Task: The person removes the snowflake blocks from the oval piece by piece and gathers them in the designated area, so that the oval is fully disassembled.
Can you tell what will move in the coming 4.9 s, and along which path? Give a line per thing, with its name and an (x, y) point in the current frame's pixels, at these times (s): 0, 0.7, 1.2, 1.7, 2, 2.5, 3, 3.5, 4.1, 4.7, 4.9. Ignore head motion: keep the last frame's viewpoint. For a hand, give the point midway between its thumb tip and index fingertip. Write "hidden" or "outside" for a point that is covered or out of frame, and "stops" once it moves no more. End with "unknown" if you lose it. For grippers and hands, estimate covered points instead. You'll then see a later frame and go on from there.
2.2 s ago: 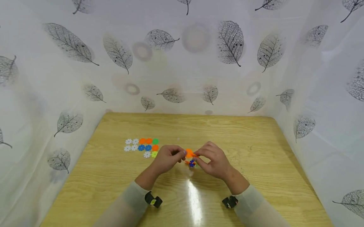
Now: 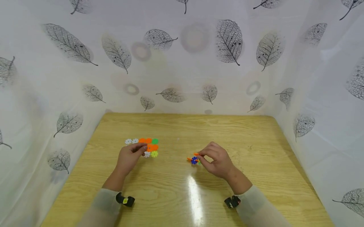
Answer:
orange snowflake block: (150, 148) (140, 153) stops
left hand: (147, 147) (137, 150) (136, 151) (136, 152) (139, 151) (147, 149) (160, 149) (172, 150) (183, 153) (188, 156) (188, 156)

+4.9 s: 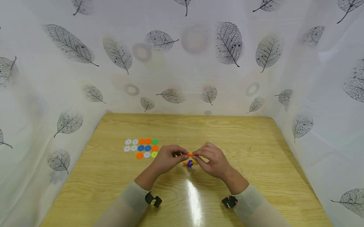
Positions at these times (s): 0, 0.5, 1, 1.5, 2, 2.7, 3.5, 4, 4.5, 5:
orange snowflake block: (191, 154) (190, 154) (189, 153) (190, 153) (186, 149) (168, 141) (154, 143) (140, 143) (134, 149) (133, 153)
left hand: (188, 156) (187, 156) (185, 154) (186, 154) (182, 150) (165, 143) (150, 145) (136, 145) (130, 150) (129, 154)

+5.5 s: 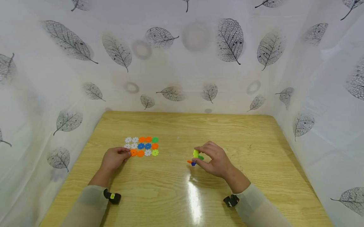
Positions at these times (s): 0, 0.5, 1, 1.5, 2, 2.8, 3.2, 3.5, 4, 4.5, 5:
yellow snowflake block: (196, 153) (195, 153) (196, 153) (196, 153) (195, 154) (191, 156) (189, 158) (189, 156) (187, 155) (186, 155) (169, 146)
green snowflake block: (201, 158) (201, 157) (201, 158) (201, 158) (201, 158) (197, 159) (196, 160) (194, 158) (192, 156) (191, 157) (195, 156)
left hand: (130, 154) (129, 152) (139, 150) (153, 151) (168, 151) (188, 158) (188, 159) (185, 157) (184, 156) (181, 156) (167, 148)

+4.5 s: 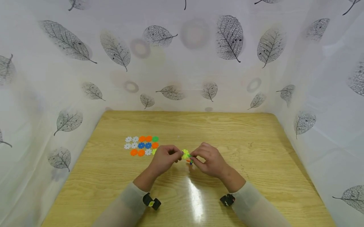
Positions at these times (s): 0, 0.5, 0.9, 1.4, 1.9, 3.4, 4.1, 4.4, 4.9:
yellow snowflake block: (185, 154) (169, 146) (162, 145) (155, 145) (142, 145) (125, 152) stops
left hand: (181, 155) (166, 147) (160, 146) (152, 145) (140, 144) (121, 153) (122, 153) (125, 150) (137, 147)

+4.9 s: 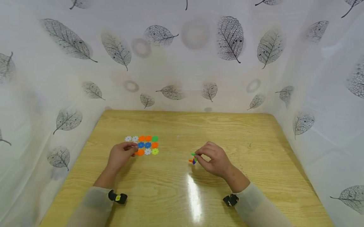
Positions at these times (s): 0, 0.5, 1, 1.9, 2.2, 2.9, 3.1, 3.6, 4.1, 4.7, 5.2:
green snowflake block: (194, 154) (193, 154) (192, 154) (190, 155) (189, 155) (188, 154) (187, 154) (186, 153) (186, 154) (173, 145) (167, 147)
left hand: (137, 147) (152, 147) (165, 148) (184, 155) (187, 157) (184, 155) (183, 155) (183, 154) (183, 156) (169, 147) (163, 148)
right hand: (194, 157) (194, 156) (193, 156) (191, 158) (191, 159) (189, 158) (188, 159) (187, 159) (187, 160) (192, 159) (191, 159)

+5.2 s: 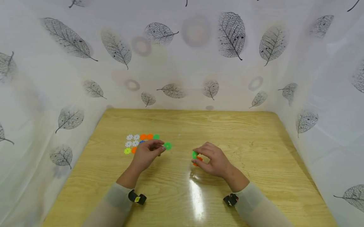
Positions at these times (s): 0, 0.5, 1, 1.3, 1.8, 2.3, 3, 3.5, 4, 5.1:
green snowflake block: (168, 146) (160, 152) (155, 157) stops
left hand: (164, 147) (157, 152) (153, 156) (152, 156) (152, 157) (152, 156) (161, 153) (172, 152) (182, 153) (188, 157)

